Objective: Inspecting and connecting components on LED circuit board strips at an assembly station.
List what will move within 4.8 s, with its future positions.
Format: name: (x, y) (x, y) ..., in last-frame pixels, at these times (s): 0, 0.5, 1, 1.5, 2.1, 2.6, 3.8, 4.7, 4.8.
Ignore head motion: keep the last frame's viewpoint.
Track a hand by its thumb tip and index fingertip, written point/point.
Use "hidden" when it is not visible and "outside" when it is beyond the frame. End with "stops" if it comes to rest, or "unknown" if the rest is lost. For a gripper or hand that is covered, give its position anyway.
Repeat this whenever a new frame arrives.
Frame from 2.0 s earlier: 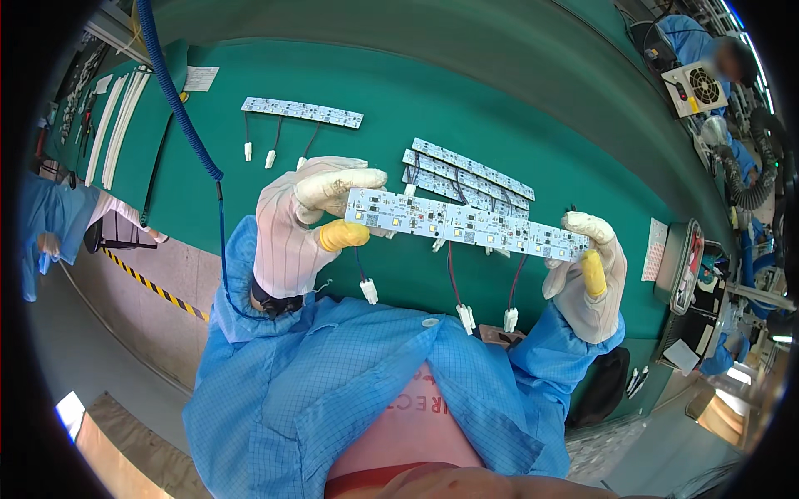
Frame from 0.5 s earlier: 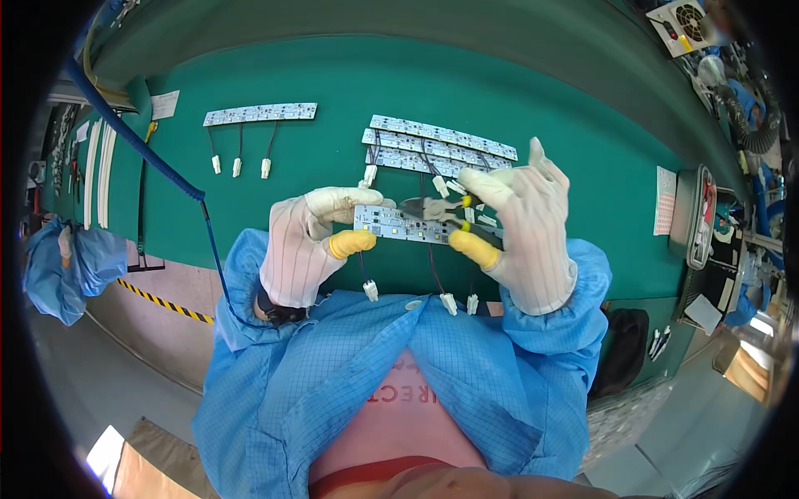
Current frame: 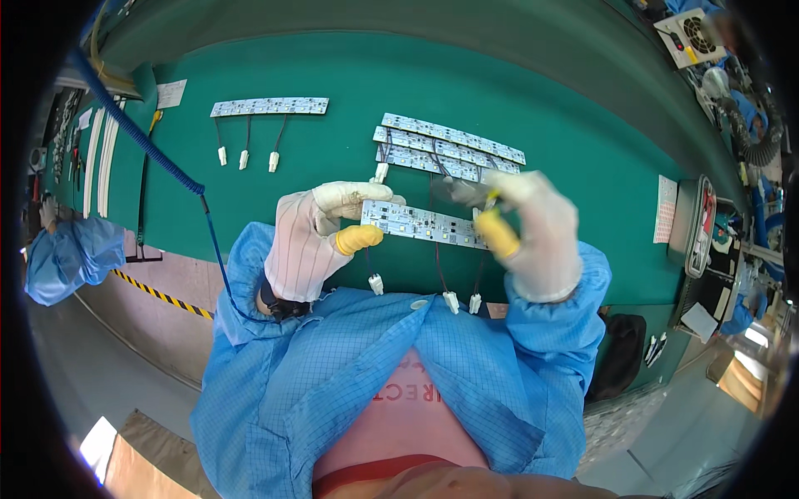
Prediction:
long LED circuit strip with three connectors: (431, 226) (446, 195) (438, 198) (430, 208) (440, 200) (428, 201) (430, 186) (426, 173) (438, 177)
yellow and black cutting pliers: (477, 195) (598, 207) stops
left hand: (384, 236)/(381, 191) (352, 208)/(358, 157) (348, 241)/(347, 168) (310, 220)/(304, 154) (305, 188)/(300, 135) (324, 260)/(330, 167) (322, 151)/(315, 110) (321, 194)/(333, 156) (326, 172)/(333, 155)
right hand: (486, 212)/(490, 180) (590, 206)/(587, 170) (585, 199)/(570, 162) (568, 225)/(559, 185) (556, 245)/(547, 189) (569, 190)/(551, 158) (548, 244)/(538, 188) (552, 170)/(523, 158) (562, 179)/(533, 173)

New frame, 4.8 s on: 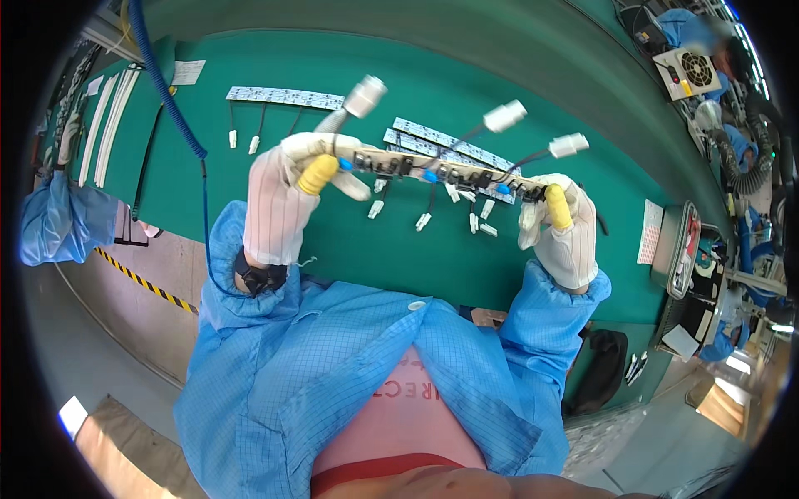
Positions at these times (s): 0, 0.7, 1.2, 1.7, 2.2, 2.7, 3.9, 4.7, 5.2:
long LED circuit strip with three connectors: (443, 172) (431, 170) (299, 86) (297, 80) stops
long LED circuit strip with three connectors: (457, 143) (457, 143) (457, 143) (438, 187) (400, 187) (429, 196) (434, 186) (414, 183) (407, 176)
left hand: (340, 156)/(346, 145) (317, 141)/(339, 126) (218, 87)/(234, 60) (303, 106)/(307, 74) (359, 148)/(361, 124) (264, 135)/(329, 89) (340, 212)/(344, 144) (298, 179)/(305, 121) (294, 138)/(303, 112)
right hand: (555, 184)/(528, 181) (544, 191)/(517, 198) (509, 172)/(523, 135) (538, 167)/(537, 153) (380, 268)/(362, 232) (570, 267)/(537, 244) (563, 205)/(555, 174) (537, 217)/(536, 177) (547, 221)/(527, 164)

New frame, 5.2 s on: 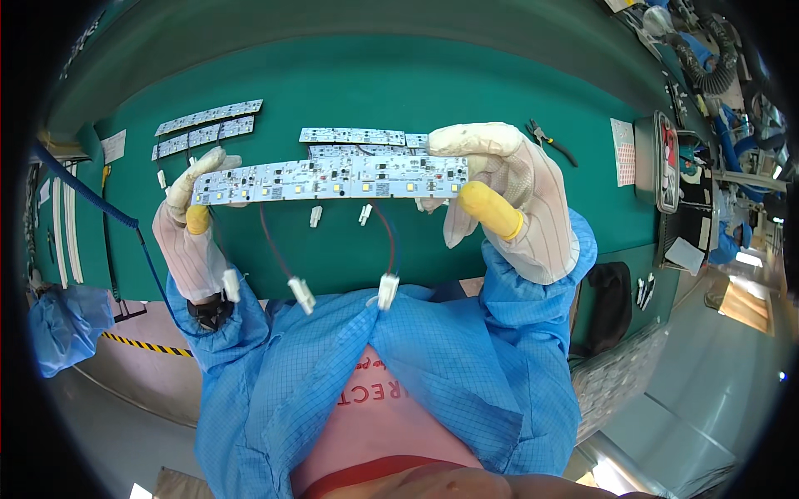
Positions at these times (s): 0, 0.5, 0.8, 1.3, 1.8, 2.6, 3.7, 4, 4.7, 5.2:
long LED circuit strip with three connectors: (328, 178) (326, 173) (335, 176) (320, 164) (318, 166) (328, 178) (333, 156) (219, 107) (207, 100) (207, 100)
short LED circuit board with one connector: (419, 141) (419, 141) (419, 141) (419, 141) (419, 141) (419, 141) (419, 141) (419, 141) (380, 191) (360, 197)
left hand: (208, 186)/(211, 153) (226, 232)/(214, 155) (244, 279)/(238, 173) (219, 203)/(219, 150) (217, 203)/(212, 150) (209, 171)/(205, 143) (216, 177)/(248, 131) (156, 118)/(163, 104) (350, 257)/(328, 145) (347, 241)/(330, 168)
right hand: (471, 196)/(439, 129) (474, 148)/(462, 118) (468, 134)/(452, 110) (462, 143)/(451, 116) (466, 151)/(453, 122) (457, 203)/(435, 153) (461, 142)/(446, 112) (441, 151)/(442, 101) (425, 180)/(429, 152) (405, 199)/(407, 131)

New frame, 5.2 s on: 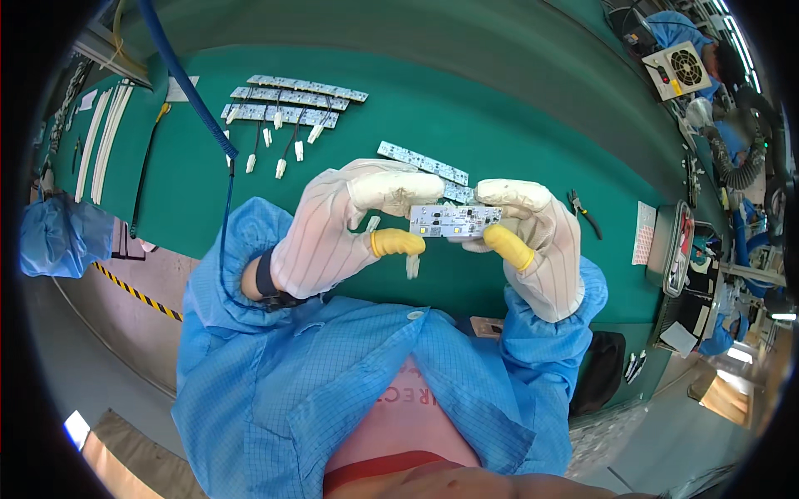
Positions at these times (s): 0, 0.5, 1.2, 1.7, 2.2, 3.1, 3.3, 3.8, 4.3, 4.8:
short LED circuit board with one connector: (456, 222) (502, 172) (495, 139) (477, 142) (297, 81) (304, 65) stops
medium LED circuit strip with two connectors: (423, 162) (423, 162) (423, 162) (423, 162) (417, 167) (494, 128) stops
left hand: (423, 256)/(426, 190) (451, 208)/(461, 136) (448, 170)/(452, 106) (395, 164)/(421, 142) (275, 76)/(285, 63) (422, 162)/(424, 100) (418, 164)/(431, 102) (413, 160)/(432, 103) (424, 142)/(432, 87) (412, 118)/(421, 72)
right hand: (484, 234)/(491, 179) (533, 195)/(526, 145) (522, 182)/(519, 126) (512, 145)/(493, 139) (447, 171)/(448, 155) (562, 163)/(552, 124) (569, 164)/(552, 132) (577, 163)/(555, 127) (563, 173)/(554, 135) (567, 173)/(550, 127)

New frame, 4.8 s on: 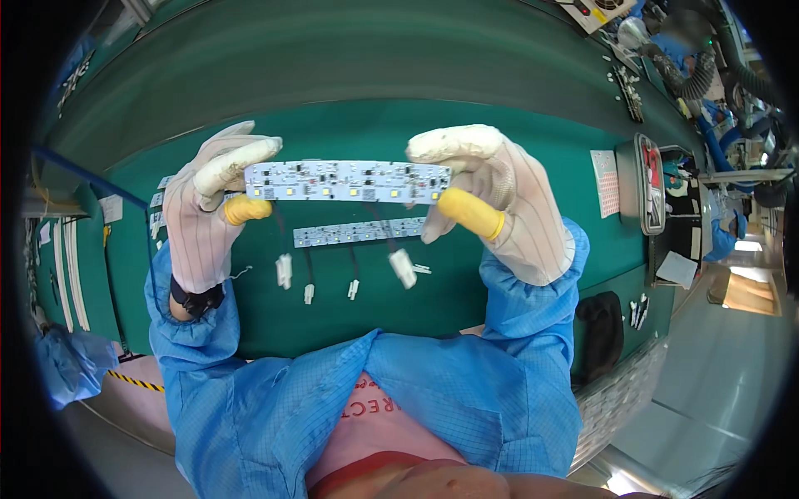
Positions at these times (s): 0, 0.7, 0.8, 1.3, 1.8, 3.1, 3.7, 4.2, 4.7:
medium LED circuit strip with two connectors: (347, 182) (345, 179) (341, 180) (345, 181) (332, 174) (281, 155) (184, 169) stops
long LED circuit strip with three connectors: (363, 231) (363, 231) (363, 231) (363, 231) (363, 231) (363, 231) (362, 249) (359, 157) (375, 162)
left hand: (279, 195)/(271, 141) (284, 223)/(270, 149) (280, 202)/(266, 138) (285, 183)/(275, 130) (270, 221)/(264, 140) (235, 153)/(247, 131) (185, 195)/(234, 115) (268, 238)/(252, 151) (287, 241)/(269, 155)
right hand: (445, 208)/(424, 144) (445, 182)/(431, 140) (440, 200)/(426, 149) (432, 217)/(416, 150) (433, 174)/(413, 132) (400, 243)/(388, 162) (449, 197)/(454, 174) (469, 137)/(465, 119) (482, 137)/(476, 125)

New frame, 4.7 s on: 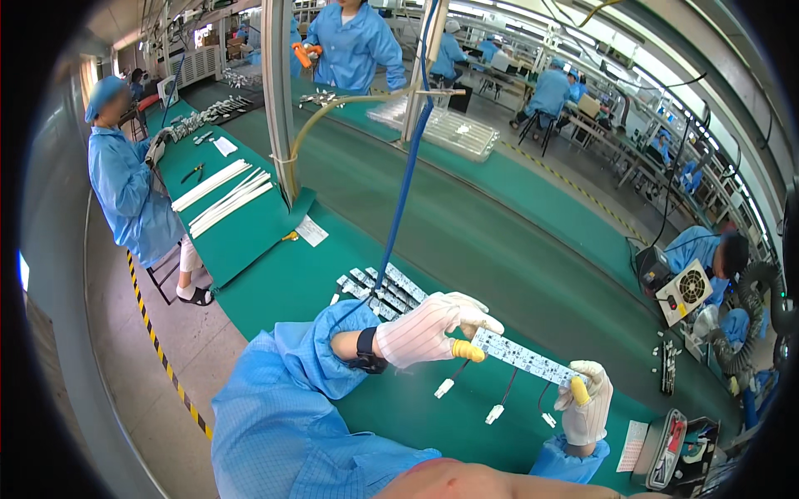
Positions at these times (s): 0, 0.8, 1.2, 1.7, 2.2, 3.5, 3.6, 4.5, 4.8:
left hand: (479, 367)/(497, 328) (477, 366)/(495, 327) (478, 368)/(491, 330) (478, 369)/(494, 331) (478, 370)/(495, 331) (478, 372)/(485, 335) (478, 371)/(485, 332) (473, 362)/(478, 324) (473, 362)/(476, 324)
right hand: (576, 371)/(573, 367) (586, 377)/(580, 368) (584, 380)/(580, 371) (584, 380)/(580, 371) (583, 381)/(579, 372) (588, 381)/(579, 373) (595, 382)/(585, 371) stops

